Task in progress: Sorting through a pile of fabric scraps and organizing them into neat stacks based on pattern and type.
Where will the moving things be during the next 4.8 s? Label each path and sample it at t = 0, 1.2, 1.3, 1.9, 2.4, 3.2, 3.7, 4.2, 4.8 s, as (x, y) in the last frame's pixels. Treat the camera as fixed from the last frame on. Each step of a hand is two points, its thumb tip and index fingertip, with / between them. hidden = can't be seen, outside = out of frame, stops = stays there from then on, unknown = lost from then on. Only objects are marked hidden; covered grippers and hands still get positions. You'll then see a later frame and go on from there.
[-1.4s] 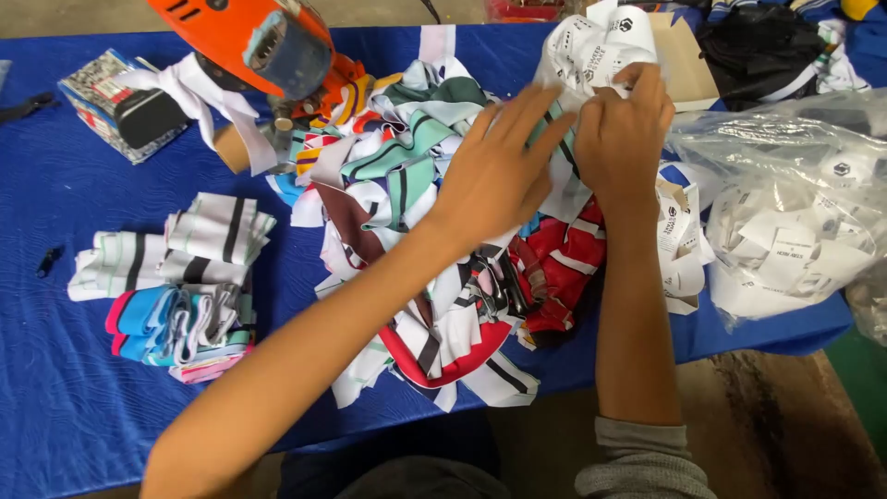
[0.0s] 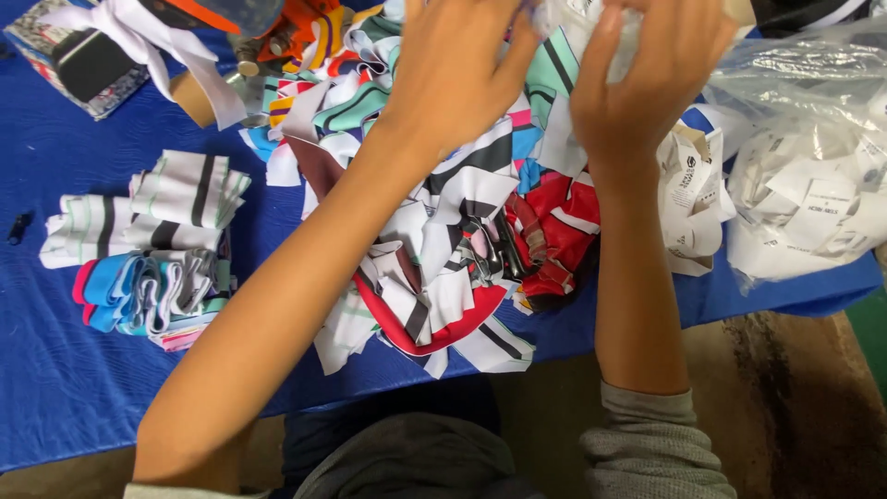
clear plastic bag of white labels: (599, 28) outside stops
mint green fabric strip with dark stripes: (353, 108) (356, 125) (349, 126) (393, 73) (423, 97) (341, 114) (404, 114) (481, 81) (463, 62)
right hand: (616, 13)/outside (417, 131)/(411, 84) (400, 146)/(398, 121) (459, 75)/(450, 55) (477, 100)/(505, 105) (381, 157)/(377, 68) (478, 90)/(470, 50) (394, 130)/(382, 102) (461, 85)/(453, 51)

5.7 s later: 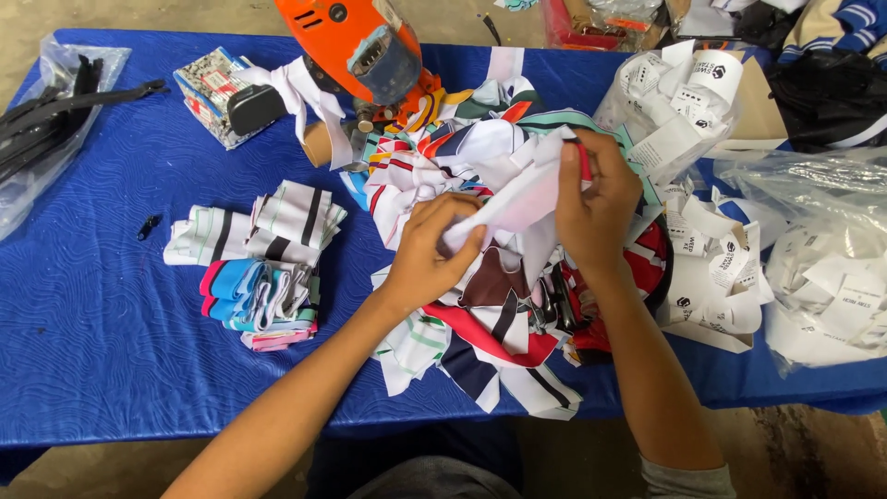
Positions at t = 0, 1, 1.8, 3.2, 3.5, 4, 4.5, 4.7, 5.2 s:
red, black and white fabric strip: (524, 197) (492, 185) (445, 194) (464, 184) (473, 175) (526, 113) (513, 126) (521, 128) (506, 112)
brown and white fabric strip: (492, 280) (510, 208) (513, 253) (553, 263) stops
left hand: (483, 229)/(480, 224) (462, 213)/(470, 200) (433, 216)/(432, 182) (457, 154)/(469, 139) (457, 145)/(456, 116) (499, 184)/(509, 168) (481, 160)/(501, 187) (457, 144)/(485, 168) (467, 147)/(490, 162)
right hand: (579, 147)/(570, 143) (532, 174)/(529, 185) (457, 205)/(452, 186) (502, 174)/(518, 158) (464, 161)/(458, 166) (536, 31)/(567, 73) (532, 82)/(521, 87) (548, 51)/(528, 66) (544, 42)/(547, 99)

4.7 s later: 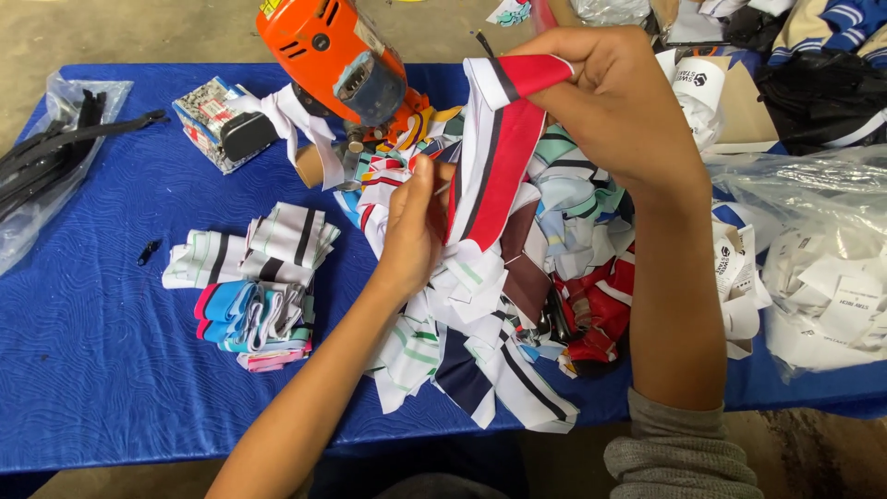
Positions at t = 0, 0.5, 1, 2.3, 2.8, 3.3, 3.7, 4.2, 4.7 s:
red, black and white fabric strip: (495, 146) (479, 131) (529, 117) (443, 182) (430, 187) (428, 196) (431, 207) (462, 252) (462, 229)
left hand: (435, 163)/(465, 185) (447, 166)/(471, 178) (472, 229)/(508, 194) (456, 188)/(458, 131) (429, 161)/(420, 128) (421, 155)/(413, 133) (406, 156)/(405, 149) (399, 166)/(400, 153) (404, 158)/(427, 132)
right hand: (512, 73)/(494, 88) (506, 65)/(513, 118) (561, 11)/(546, 16) (457, 211)/(465, 212) (470, 248)/(462, 245) (471, 254)/(470, 261) (473, 275)/(457, 259) (534, 315)/(489, 272) (552, 256)/(525, 245)

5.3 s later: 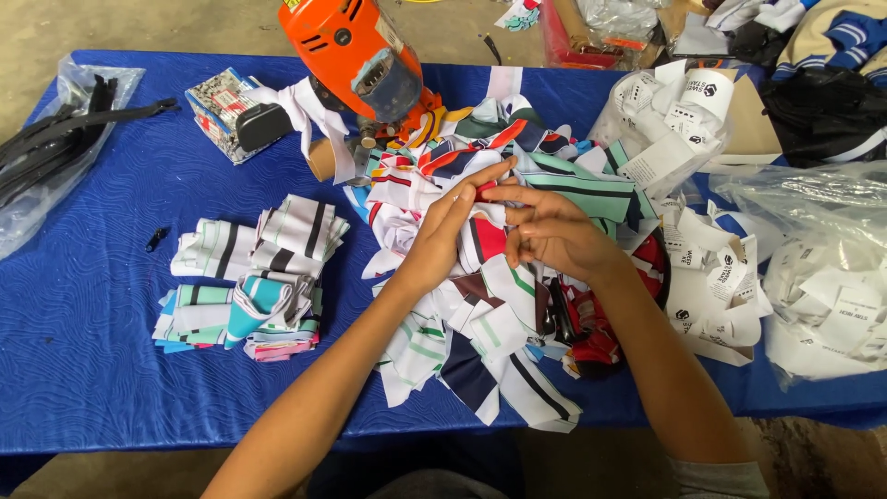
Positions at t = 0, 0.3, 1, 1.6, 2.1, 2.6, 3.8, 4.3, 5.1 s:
red, black and white fabric strip: (484, 233) (487, 233) (496, 241) (504, 237) (475, 209) (464, 199) (484, 214) (498, 214) (494, 210)
left hand: (469, 184)/(508, 160) (484, 193)/(523, 172) (510, 249)/(537, 202) (488, 236)/(534, 204) (460, 182)/(493, 151) (447, 160)/(472, 128) (462, 181)/(491, 156) (496, 216)/(526, 192) (487, 213)/(525, 178)
right hand: (528, 231)/(493, 198) (527, 229)/(515, 201) (531, 220)/(506, 201) (546, 214)/(519, 192) (501, 229)/(480, 205) (482, 248)/(472, 210) (489, 224)/(477, 237) (505, 228)/(494, 232) (495, 214)/(486, 214)

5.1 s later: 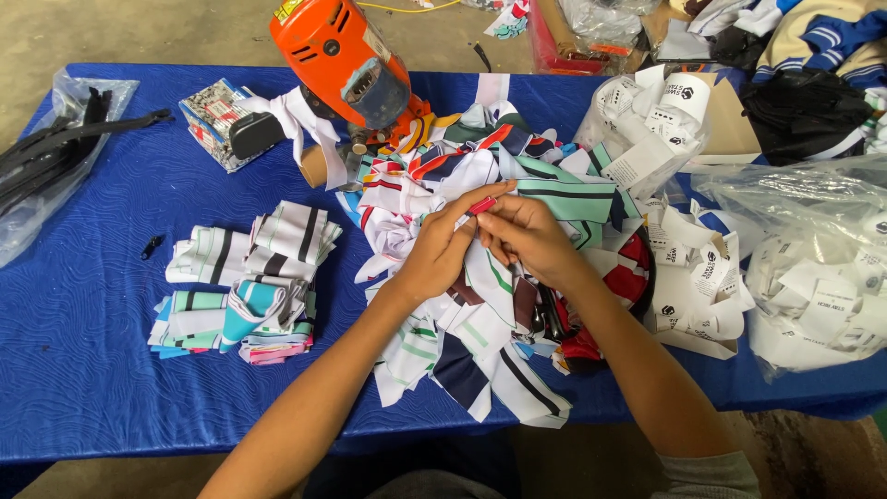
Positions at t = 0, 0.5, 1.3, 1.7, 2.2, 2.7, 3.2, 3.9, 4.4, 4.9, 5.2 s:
red, black and white fabric strip: (480, 211) (476, 214) (473, 206) (404, 239) (240, 261) (286, 257) (304, 242) (249, 329) (264, 309) stops
folded turquoise fabric with white stripes: (248, 310) (248, 310) (248, 310) (248, 310) (248, 310) (248, 317) (206, 302) (181, 315) (191, 322) stops
left hand: (472, 214)/(507, 179) (466, 203)/(488, 169) (467, 187)/(461, 166) (364, 241)/(350, 211) (200, 348)/(175, 297) (242, 336)/(224, 320) (193, 303)/(182, 310) (162, 303)/(150, 290) (171, 305)/(160, 286) (161, 304)/(154, 292) (162, 305)/(144, 295)
right hand: (481, 215)/(473, 215) (471, 220)/(472, 232) (475, 205)/(464, 215) (410, 244)/(407, 243) (219, 255)/(209, 246) (270, 249)/(259, 243) (291, 232)/(286, 232) (212, 315)/(210, 322) (243, 291)/(225, 264) (249, 285)/(234, 264) (304, 246)/(297, 243)

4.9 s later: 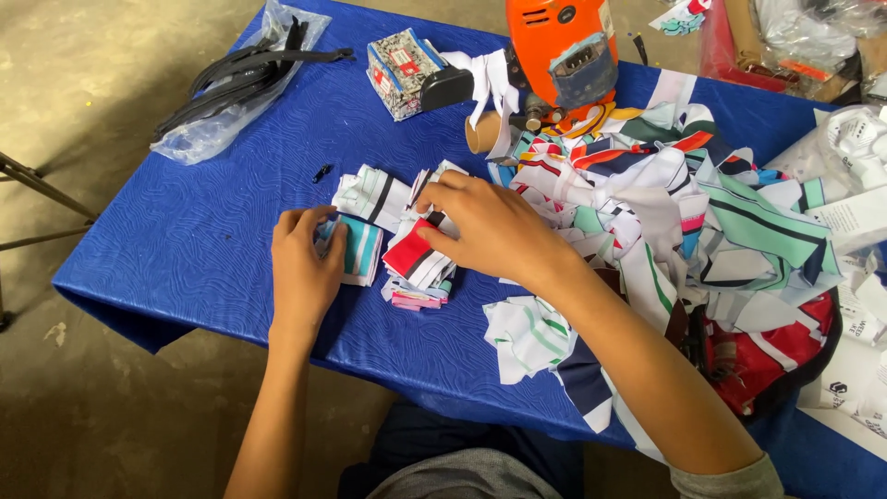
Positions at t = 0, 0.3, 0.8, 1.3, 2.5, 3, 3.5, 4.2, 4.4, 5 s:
navy and orange fabric strip: (638, 151) (638, 151) (638, 151) (638, 151) (649, 174) (649, 202) (633, 208) (636, 214) (645, 189) (638, 201)
left hand: (338, 225)/(334, 213) (346, 227)/(330, 213) (648, 271)/(634, 217) (629, 213)/(652, 190) (623, 215)/(636, 182) (652, 228)/(659, 204) (630, 221)/(611, 226) (677, 230)/(663, 224) (689, 198)/(668, 166) (752, 135)/(754, 59)
right hand: (432, 230)/(421, 207) (493, 207)/(487, 202) (679, 183)/(694, 179) (685, 185)/(709, 172) (682, 221)/(667, 215) (704, 199)/(697, 183) (718, 197)/(723, 211) (684, 233)/(712, 203) (689, 234)/(736, 203) (706, 248)/(653, 220)

